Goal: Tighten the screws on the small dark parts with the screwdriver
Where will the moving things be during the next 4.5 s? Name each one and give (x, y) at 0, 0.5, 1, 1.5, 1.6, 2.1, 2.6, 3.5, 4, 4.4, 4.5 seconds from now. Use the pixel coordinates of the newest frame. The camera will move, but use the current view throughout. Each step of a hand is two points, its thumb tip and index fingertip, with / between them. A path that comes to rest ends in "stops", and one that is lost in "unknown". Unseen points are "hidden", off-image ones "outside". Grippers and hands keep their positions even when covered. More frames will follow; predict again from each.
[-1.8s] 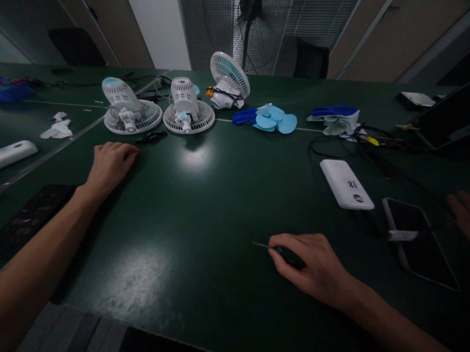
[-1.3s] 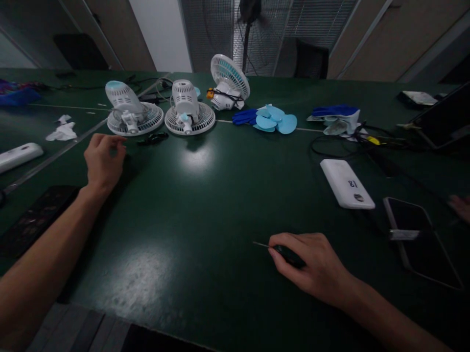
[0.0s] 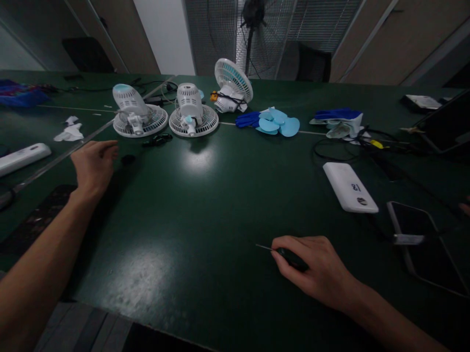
left hand: (116, 149)/(118, 143) (112, 147)/(114, 141) (114, 149)/(113, 143) (125, 156)/(124, 151) (125, 155)/(125, 151) (124, 155)/(124, 149) (129, 156)/(126, 151) (128, 159)/(122, 156) (126, 158)/(121, 155) (124, 158)/(122, 155) unknown

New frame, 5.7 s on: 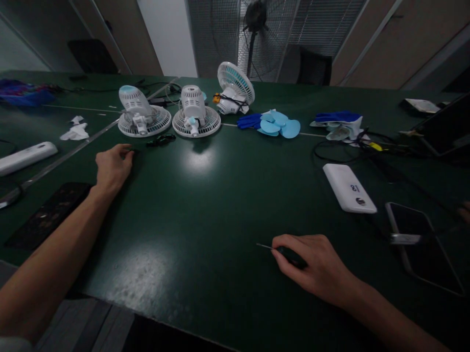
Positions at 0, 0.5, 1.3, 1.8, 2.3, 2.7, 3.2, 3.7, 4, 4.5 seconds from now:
small black plastic shell: hidden hidden hidden hidden (128, 153) (132, 155) (148, 159) (233, 241) stops
left hand: (133, 154)/(131, 148) (134, 154)/(130, 149) (131, 155)/(131, 150) (135, 154)/(136, 149) (135, 155)/(135, 149) (140, 156)/(135, 151) (160, 163)/(157, 157) (243, 251)/(262, 244) (245, 254)/(257, 235) (246, 251)/(248, 246)

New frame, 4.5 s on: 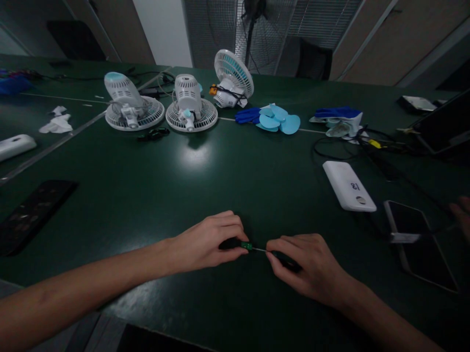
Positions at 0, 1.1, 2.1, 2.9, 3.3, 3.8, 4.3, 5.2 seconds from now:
black and green screwdriver: (281, 257) (277, 254) (283, 246) (286, 249) (290, 249) (288, 248) stops
small black plastic shell: (231, 243) (232, 244) (242, 241) (125, 153) stops
left hand: (246, 255)/(247, 249) (247, 258)/(247, 247) (246, 251)/(255, 233) (145, 158)/(144, 151) (246, 241)/(248, 236) (232, 222)/(233, 221) (124, 149)/(122, 142) (119, 154)/(117, 148)
right hand: (273, 256)/(267, 255) (268, 251)/(263, 249) (273, 245)/(268, 242) (275, 248)/(270, 245) (277, 246)/(273, 244) (277, 246)/(271, 244) stops

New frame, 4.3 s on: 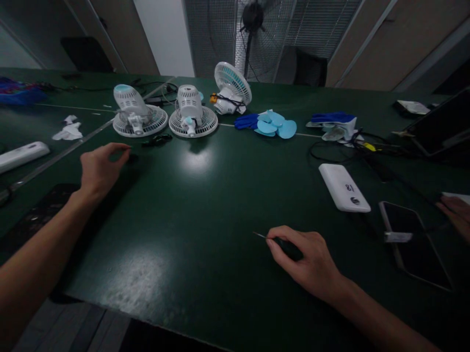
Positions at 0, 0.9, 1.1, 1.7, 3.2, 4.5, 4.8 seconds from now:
black and green screwdriver: (282, 244) (282, 246) (282, 246) (282, 248) (280, 258) (277, 261) (277, 261)
small black plastic shell: (132, 158) (132, 158) (132, 158) (132, 159) (232, 249) stops
left hand: (131, 154)/(130, 147) (126, 159)/(124, 154) (127, 159)/(125, 154) (132, 162)/(130, 156) (241, 255)/(250, 252) (243, 255)/(250, 248) (243, 255)/(250, 247)
right hand: (271, 245)/(267, 242) (271, 246)/(267, 243) (271, 247)/(266, 244) (271, 248)/(266, 245) (274, 258)/(268, 259) (270, 256)/(265, 258) (271, 256)/(264, 258)

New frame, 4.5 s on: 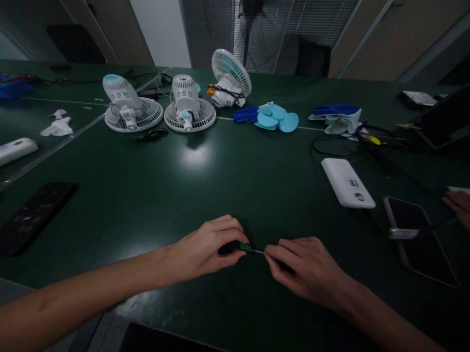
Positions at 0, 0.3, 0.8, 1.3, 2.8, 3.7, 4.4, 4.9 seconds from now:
black and green screwdriver: (279, 261) (279, 261) (278, 260) (272, 261) (266, 257) (268, 253) (274, 252) (282, 250)
small black plastic shell: (229, 248) (229, 248) (229, 248) (229, 249) (229, 250) (219, 241) (220, 226) (217, 221)
left hand: (243, 256)/(251, 248) (243, 256)/(251, 247) (244, 255)/(252, 248) (244, 255)/(252, 249) (243, 258)/(249, 250) (235, 246)/(238, 245) (232, 232)/(238, 223) (223, 247)/(236, 233)
right hand: (272, 256)/(266, 257) (273, 256)/(265, 257) (270, 255)/(264, 254) (266, 255)/(261, 255) (259, 255)/(254, 253) (260, 258)/(256, 245) (266, 255)/(261, 244) (270, 252)/(265, 243)

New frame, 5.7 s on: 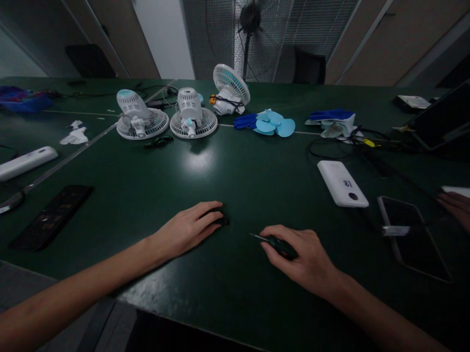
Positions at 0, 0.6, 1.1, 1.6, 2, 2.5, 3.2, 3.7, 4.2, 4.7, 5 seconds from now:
small black plastic shell: (215, 211) (117, 159) (119, 159) (119, 159) (119, 159) (122, 157) (122, 158) (120, 157) (124, 157) stops
left hand: (216, 227)/(223, 218) (124, 162)/(117, 157) (112, 163)/(112, 152) (114, 161)/(113, 161) (109, 158)/(101, 156) (124, 157)/(122, 151) (123, 157)/(120, 152) (128, 157)/(128, 152) (125, 157)/(121, 153) stops

